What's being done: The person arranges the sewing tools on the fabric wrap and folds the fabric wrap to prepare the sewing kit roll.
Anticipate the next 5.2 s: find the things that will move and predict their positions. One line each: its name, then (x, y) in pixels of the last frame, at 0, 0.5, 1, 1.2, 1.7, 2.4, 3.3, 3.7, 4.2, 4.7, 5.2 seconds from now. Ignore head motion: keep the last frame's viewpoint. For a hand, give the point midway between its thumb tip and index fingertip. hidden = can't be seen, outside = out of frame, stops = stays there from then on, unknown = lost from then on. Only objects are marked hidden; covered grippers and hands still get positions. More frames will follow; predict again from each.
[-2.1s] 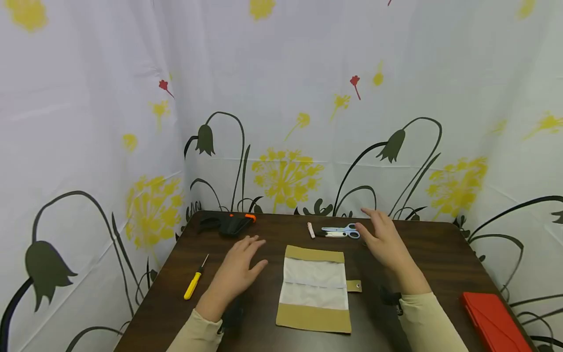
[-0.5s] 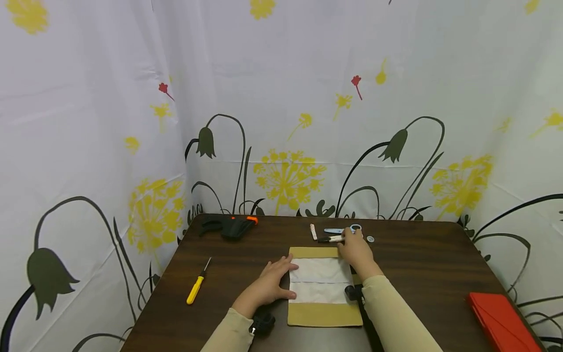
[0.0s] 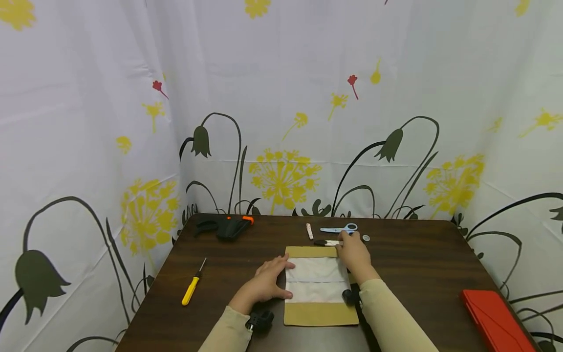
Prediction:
white thread snips with black tip: (328, 242) (335, 241) (329, 240) (320, 243) (306, 257) (306, 255) (302, 259) (299, 261) (294, 271) (294, 275) (293, 277)
right hand: (327, 242) (329, 242) (322, 237) (314, 238) (298, 243) (302, 244) (296, 249) (291, 249) (288, 256) stops

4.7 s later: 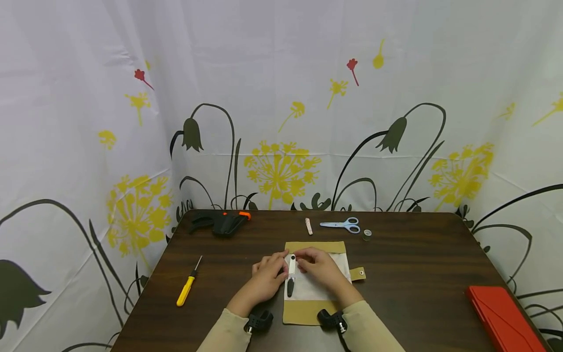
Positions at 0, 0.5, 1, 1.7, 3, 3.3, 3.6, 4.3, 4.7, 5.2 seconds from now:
small pink marking stick: (309, 226) (309, 226) (309, 226) (309, 226) (308, 225) (322, 218) (317, 234) (310, 256) (308, 263) (305, 263)
right hand: (285, 255) (285, 256) (296, 237) (300, 227) (299, 226) (308, 221) (304, 231) (300, 250) (296, 252) (295, 254)

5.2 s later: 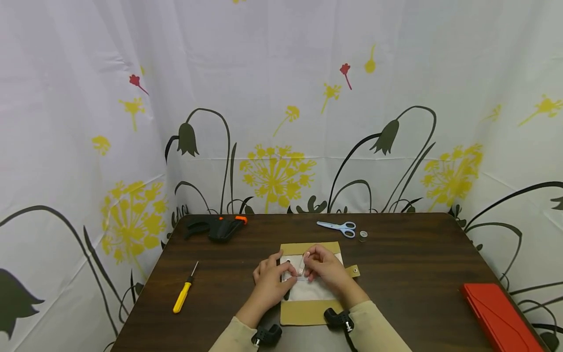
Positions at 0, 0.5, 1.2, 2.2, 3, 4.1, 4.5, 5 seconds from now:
small pink marking stick: (303, 266) (302, 266) (300, 268) (299, 274) (299, 279) stops
right hand: (292, 257) (291, 260) (290, 262) (288, 266) (286, 267) (292, 258) (310, 244) (330, 230)

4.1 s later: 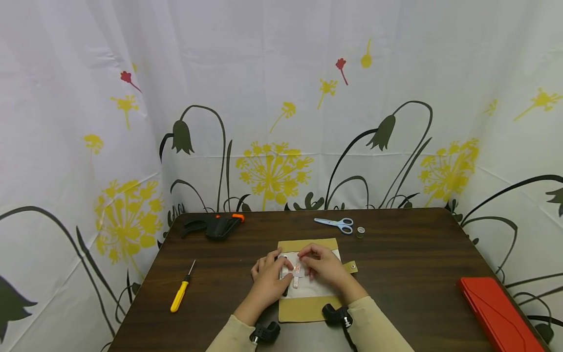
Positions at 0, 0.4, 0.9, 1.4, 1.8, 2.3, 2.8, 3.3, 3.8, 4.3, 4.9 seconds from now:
green thread spool: (361, 232) (361, 232) (361, 232) (361, 232) (361, 232) (362, 233) (362, 237) (355, 229) (319, 242) (304, 256) (301, 267)
right hand: (289, 256) (307, 241) (328, 227) (354, 225) (350, 230) (350, 233) (351, 234) (343, 225) (309, 237) (295, 253) (292, 262)

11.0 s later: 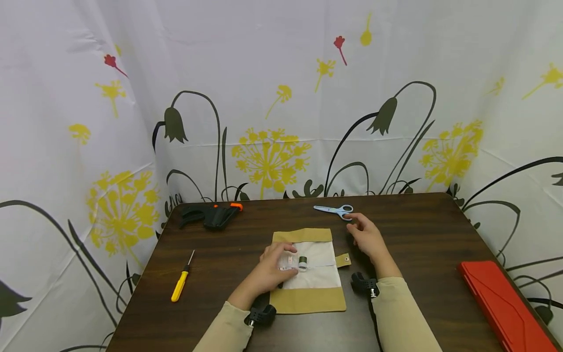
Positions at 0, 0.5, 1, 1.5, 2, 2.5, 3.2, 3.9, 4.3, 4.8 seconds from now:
light blue scissors: (337, 211) (337, 211) (343, 220) (343, 222) (348, 222) (341, 217) (323, 236) (323, 238) (318, 239) (314, 248)
right hand: (334, 220) (332, 221) (343, 224) (340, 225) (342, 224) (339, 211) (317, 222) (317, 225) (312, 226) (309, 230)

